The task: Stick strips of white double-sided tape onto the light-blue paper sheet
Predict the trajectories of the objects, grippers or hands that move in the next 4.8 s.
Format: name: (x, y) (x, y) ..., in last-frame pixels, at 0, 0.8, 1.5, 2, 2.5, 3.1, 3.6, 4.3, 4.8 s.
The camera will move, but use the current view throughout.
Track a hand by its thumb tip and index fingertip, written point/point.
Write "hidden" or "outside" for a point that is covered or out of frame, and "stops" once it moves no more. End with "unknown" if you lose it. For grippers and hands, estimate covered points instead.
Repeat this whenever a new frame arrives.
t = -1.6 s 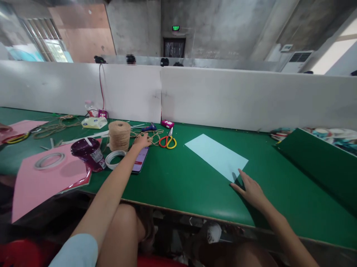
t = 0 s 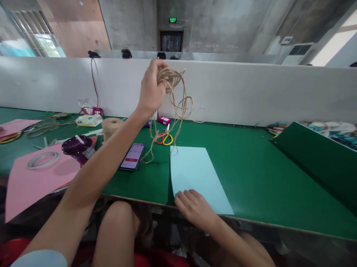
light-blue paper sheet: (196, 178) (176, 178) stops
loose bundle of jute twine: (170, 80) (179, 141) (184, 146) (193, 145) (199, 145) (265, 121) (229, 150) (224, 151) (228, 151)
left hand: (161, 82)/(169, 70) (176, 134)/(179, 132) (177, 148)/(176, 139) (188, 162)/(186, 175) (180, 160)/(178, 167) (126, 135)/(131, 139) (148, 141)/(149, 150) (143, 142)/(141, 150) (118, 137)/(119, 145)
right hand: (181, 200)/(179, 202) (169, 155)/(184, 137) (185, 146)/(190, 138) (193, 145)/(198, 138) (200, 145)/(204, 139) (278, 112)/(270, 120) (217, 155)/(217, 150) (170, 153)/(172, 160) (214, 146)/(213, 148)

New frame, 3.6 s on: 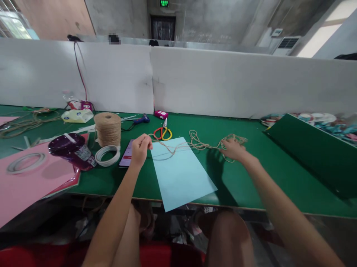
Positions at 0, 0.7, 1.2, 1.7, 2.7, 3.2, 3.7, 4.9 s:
scissors with red and yellow handles: (163, 131) (163, 131) (163, 131) (163, 131) (164, 129) (164, 125) hidden (162, 123)
light-blue paper sheet: (180, 172) (180, 172) (180, 172) (180, 172) (179, 165) (174, 156) stops
left hand: (149, 137)/(151, 147) (144, 139)/(143, 148) (116, 134)/(117, 143) (142, 138)/(145, 146) (164, 139)/(165, 140) (167, 137)/(167, 137) unknown
right hand: (218, 148)/(217, 143) (173, 149)/(175, 156) (215, 140)/(214, 142) (196, 154)/(197, 147) (167, 197)/(162, 176) (166, 196)/(161, 176) (165, 195)/(161, 175) (169, 172)/(169, 161)

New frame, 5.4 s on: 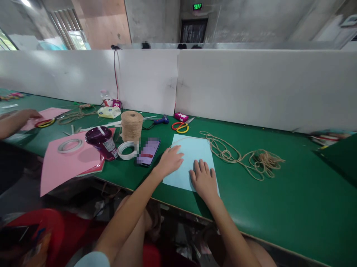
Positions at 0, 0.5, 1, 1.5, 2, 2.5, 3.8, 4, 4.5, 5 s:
white double-sided tape roll: (127, 149) (124, 149) (128, 145) (130, 138) (169, 145) (183, 166) (193, 163) stops
left hand: (182, 158)/(183, 153) (136, 145)/(134, 147) (136, 146)/(135, 149) (140, 138)/(138, 140) (171, 149)/(172, 151) (184, 160)/(183, 167) (188, 169)/(190, 167) (186, 169)/(191, 168) (183, 166)/(191, 167) (183, 166)/(187, 169)
right hand: (193, 171)/(196, 161) (195, 169)/(193, 167) (196, 170)/(194, 168) (195, 170)/(193, 168) (194, 167)/(196, 157) (191, 170)/(187, 178) (192, 171)/(189, 171) (192, 171)/(189, 172) (192, 172)/(189, 172) (190, 173)/(187, 173)

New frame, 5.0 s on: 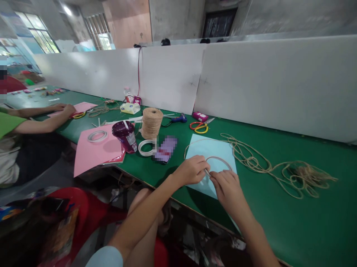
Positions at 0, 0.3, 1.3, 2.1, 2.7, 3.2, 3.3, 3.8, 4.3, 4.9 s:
white double-sided tape roll: (218, 168) (216, 167) (215, 170) (216, 172) (216, 174) (215, 174) (215, 174) (215, 175) (216, 175) (216, 184)
right hand: (212, 177)/(208, 177) (213, 177)/(208, 177) (212, 178)/(207, 178) (214, 179)/(210, 177) (214, 180)/(209, 178) (214, 180)/(208, 178) (214, 180)/(208, 178) (215, 179)/(210, 178) (218, 177)/(212, 178) (223, 169)/(221, 168)

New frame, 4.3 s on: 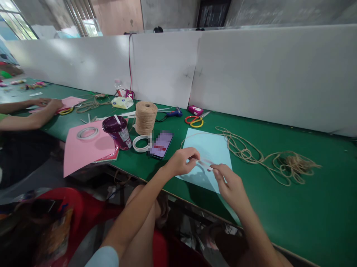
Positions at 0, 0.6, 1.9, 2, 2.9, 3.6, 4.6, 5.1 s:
white double-sided tape roll: (211, 168) (212, 177) (220, 164) (220, 163) (230, 161) (221, 164) (221, 160) (225, 163)
left hand: (194, 160)/(198, 161) (206, 161)/(206, 162) (210, 167)/(210, 168) (211, 168)/(211, 171) (217, 175)/(219, 178) (204, 153)/(202, 155) (211, 166)/(210, 167) (215, 174)/(215, 174)
right hand: (214, 170)/(208, 171) (218, 161)/(217, 161) (219, 168)/(210, 163) (220, 168)/(211, 162) (225, 164)/(217, 156) (218, 168)/(208, 159) (220, 165)/(211, 163) (226, 165)/(218, 162)

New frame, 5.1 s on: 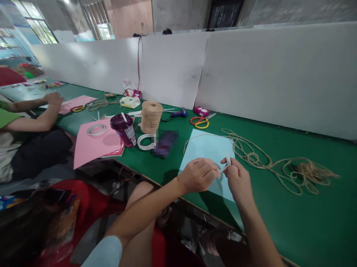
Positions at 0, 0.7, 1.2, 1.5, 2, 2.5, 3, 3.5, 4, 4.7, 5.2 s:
white double-sided tape roll: (229, 165) (219, 171) (214, 175) (224, 172) (249, 166) (271, 176) stops
strip of white tape: hidden hidden hidden hidden hidden (205, 158) (199, 158) (197, 155) (198, 153) (199, 151) (199, 149)
left hand: (217, 175)/(217, 175) (200, 147)/(199, 148) (196, 143)/(194, 145) (213, 162)/(213, 162) (218, 174)/(221, 174) (198, 145)/(194, 143) (206, 147)/(207, 143) (202, 144)/(201, 139) (201, 145)/(201, 139) (204, 142)/(203, 140) (199, 139)/(200, 141)
right hand: (229, 167)/(222, 164) (221, 171)/(208, 167) (212, 173)/(202, 173) (220, 173)/(211, 178) (255, 167)/(243, 166) (266, 179)/(263, 177) (224, 173)/(220, 165) (207, 169)/(201, 164) (204, 169)/(197, 162) (198, 172)/(194, 165) (196, 174)/(193, 164)

